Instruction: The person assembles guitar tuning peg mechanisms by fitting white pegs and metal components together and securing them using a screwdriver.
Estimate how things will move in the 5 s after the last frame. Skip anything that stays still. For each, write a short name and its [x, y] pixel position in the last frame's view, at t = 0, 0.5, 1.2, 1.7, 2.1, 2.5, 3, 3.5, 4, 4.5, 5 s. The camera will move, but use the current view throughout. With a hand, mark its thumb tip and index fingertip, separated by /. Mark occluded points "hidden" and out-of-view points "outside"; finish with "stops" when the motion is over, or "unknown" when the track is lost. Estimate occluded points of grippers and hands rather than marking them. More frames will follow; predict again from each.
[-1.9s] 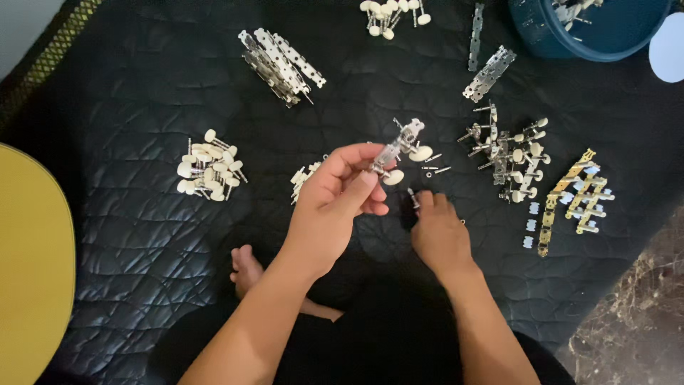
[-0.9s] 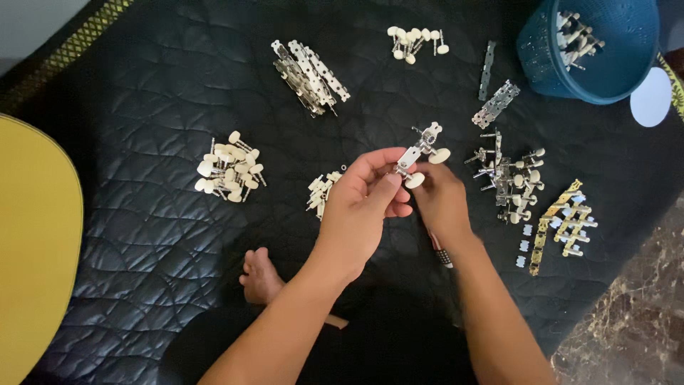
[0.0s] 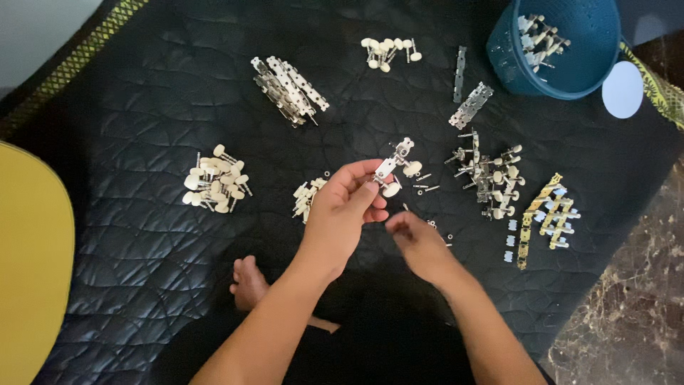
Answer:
metal tuner plate with white pegs: [387, 167] [404, 186] [438, 220] [434, 223] [444, 229] [455, 240] [456, 242] [456, 247] [448, 243] [442, 235] [408, 192]
small metal gear: hidden [436, 232] [447, 228] [436, 228] [440, 237] [444, 246] hidden hidden hidden hidden [403, 200]
left hand: [373, 186]/[380, 167] [387, 201]/[396, 185] [420, 229]/[436, 216] [420, 233]/[437, 222] [419, 235]/[443, 226] [430, 246]/[455, 236] [433, 249]/[459, 240] [434, 256]/[460, 237] [431, 252]/[446, 240] [428, 245]/[440, 234] [399, 208]/[406, 197]
right hand: [396, 235]/[389, 225] [441, 233]/[442, 230] [451, 237]/[452, 233] [444, 237]/[443, 232] [448, 244]/[445, 238] [451, 252]/[491, 213] [443, 251]/[463, 215] [442, 256]/[454, 215] [435, 258]/[438, 221] [447, 240]/[439, 207] [392, 236]/[388, 234]

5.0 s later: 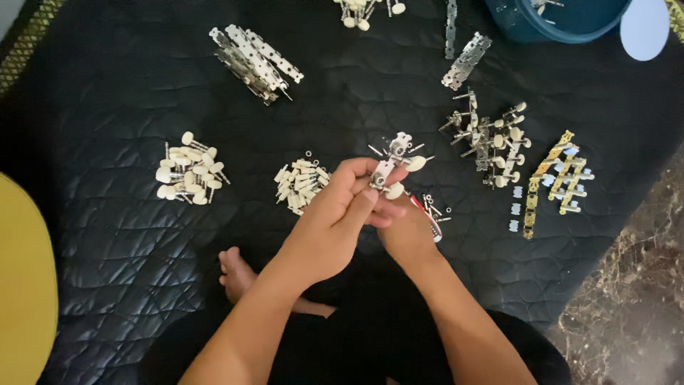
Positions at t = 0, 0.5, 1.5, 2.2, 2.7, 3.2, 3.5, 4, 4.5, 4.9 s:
metal tuner plate with white pegs: [384, 171] [387, 173] [407, 190] [422, 201] [430, 215] [432, 215] [432, 214] [432, 215] [437, 219] [436, 220]
small metal gear: [378, 181] [381, 183] hidden [412, 210] [421, 222] [421, 222] [422, 224] stops
left hand: [372, 191]/[384, 176] [373, 192]/[389, 175] [393, 208]/[407, 193] [401, 222]/[417, 202] [410, 230]/[427, 210] [411, 230]/[432, 215] [416, 231]/[436, 211] [415, 231]/[430, 215] stops
right hand: [385, 215]/[380, 212] [384, 201]/[381, 201] [415, 209]/[411, 201] [423, 215]/[424, 204] [426, 225]/[450, 165] [424, 227]/[431, 183] [430, 230]/[431, 190] [432, 230]/[432, 220] [434, 235]/[432, 209] [431, 235]/[431, 204]

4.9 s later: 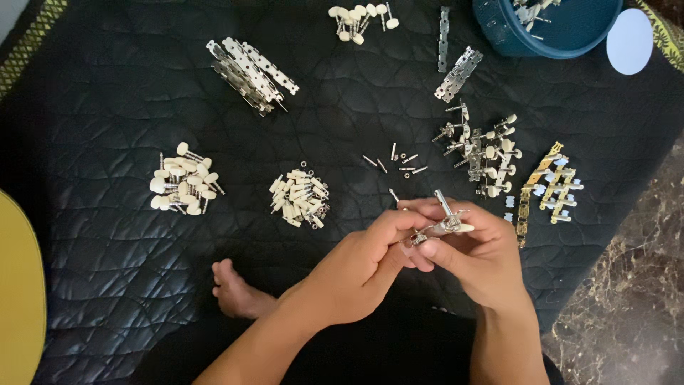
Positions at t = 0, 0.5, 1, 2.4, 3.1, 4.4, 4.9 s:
metal tuner plate with white pegs: [430, 231] [437, 245] [431, 233] [423, 221] [420, 210] [401, 204] [402, 206]
small metal gear: [419, 238] [426, 248] [421, 242] [415, 231] hidden [397, 209] [398, 212]
left hand: [408, 247]/[424, 226] [408, 253]/[426, 223] [413, 251]/[434, 233] [411, 242]/[425, 222] [397, 229]/[411, 211] [389, 220]/[409, 204] [393, 225]/[413, 204]
right hand: [425, 246]/[424, 215] [426, 253]/[436, 209] [426, 250]/[433, 213] [418, 238]/[423, 217] [414, 224]/[420, 205] [408, 223]/[413, 206] [415, 223]/[419, 207]

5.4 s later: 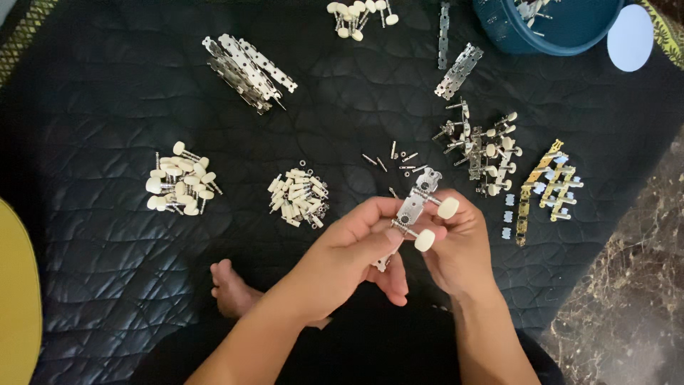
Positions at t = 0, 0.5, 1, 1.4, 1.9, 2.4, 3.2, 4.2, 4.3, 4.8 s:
metal tuner plate with white pegs: [408, 213] [400, 202] [387, 193] [376, 182] [374, 181] [376, 184] [379, 182] [373, 181] stops
American flag screwdriver: [398, 197] [398, 197] [417, 218] [478, 205] [431, 249] [424, 247] [436, 246] [436, 243] [440, 238] [436, 245]
small metal gear: [404, 219] [397, 211] [383, 202] [371, 194] [369, 192] [372, 196] hidden hidden hidden hidden
left hand: [399, 233]/[420, 217] [392, 225]/[408, 207] [374, 214]/[391, 195] [362, 205]/[377, 182] [357, 203]/[380, 182] [359, 207]/[381, 188] [358, 213]/[372, 182] [352, 210]/[364, 181] [358, 211]/[371, 181] [354, 208]/[360, 175]
right hand: [410, 225]/[424, 212] [417, 211]/[419, 193] [420, 233]/[420, 216] [459, 234]/[488, 196] [439, 269]/[452, 244] [435, 268]/[447, 244] [439, 282]/[472, 250] [430, 280]/[463, 242] [463, 252]/[469, 222] [435, 272]/[465, 245]

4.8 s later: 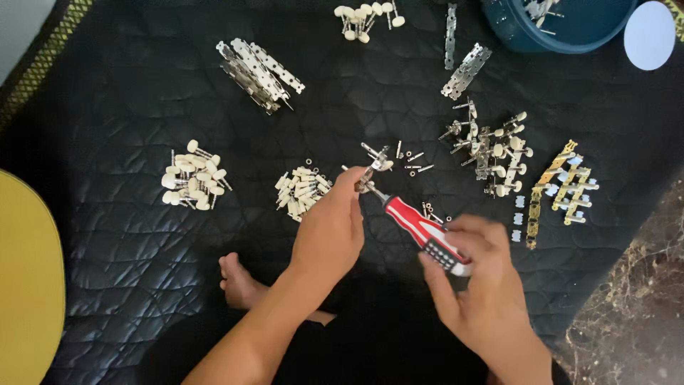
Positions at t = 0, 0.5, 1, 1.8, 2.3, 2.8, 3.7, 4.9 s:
metal tuner plate with white pegs: [370, 173] [369, 165] [367, 163] [356, 155] [361, 161] [358, 157] [366, 166] [361, 158]
American flag screwdriver: [421, 230] [433, 215] [429, 220] [418, 213] [418, 219] [419, 218] [438, 224] [410, 223]
metal string post: [345, 169] [343, 159] [340, 158] [329, 150] [333, 153] [331, 150] hidden [334, 154]
left hand: [355, 201]/[361, 169] [354, 193]/[365, 162] [349, 194]/[359, 157] [339, 188]/[350, 154] [342, 189]/[358, 153] [337, 189]/[352, 151] [352, 187]/[364, 162] [345, 187]/[356, 153]
right hand: [431, 264]/[460, 236] [434, 248]/[459, 216] [426, 250]/[450, 218] [415, 243]/[425, 214] [443, 226]/[421, 209] [404, 255]/[435, 213] [436, 268]/[464, 236] [412, 245]/[423, 209]

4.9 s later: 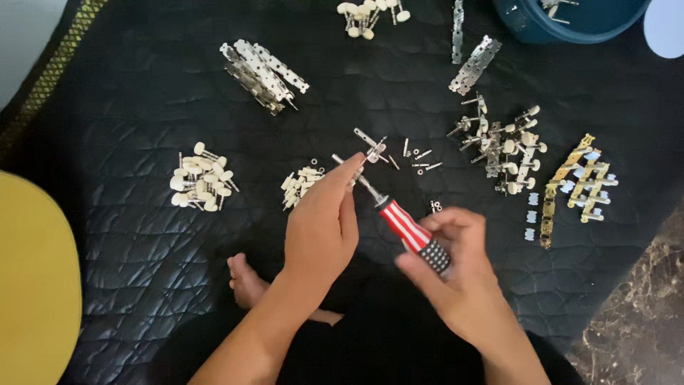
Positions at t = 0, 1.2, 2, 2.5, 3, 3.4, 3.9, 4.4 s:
metal tuner plate with white pegs: [364, 163] [360, 163] [359, 160] [367, 166] [343, 157] [342, 156] [332, 145] [332, 144]
American flag screwdriver: [411, 232] [411, 226] [413, 231] [416, 234] [432, 202] [383, 209] [380, 224] [380, 224]
small metal gear: hidden hidden hidden hidden [342, 160] [339, 161] [331, 151] [332, 150]
left hand: [349, 193]/[359, 158] [335, 186]/[351, 158] [340, 188]/[357, 156] [348, 198]/[362, 164] [336, 179]/[350, 150] [333, 188]/[349, 154] [325, 166]/[330, 136] [334, 181]/[338, 163]
right hand: [418, 251]/[430, 214] [400, 260]/[431, 214] [409, 258]/[443, 213] [411, 249]/[421, 224] [437, 217]/[447, 189] [388, 228]/[386, 198] [470, 213]/[481, 194] [443, 221]/[449, 218]

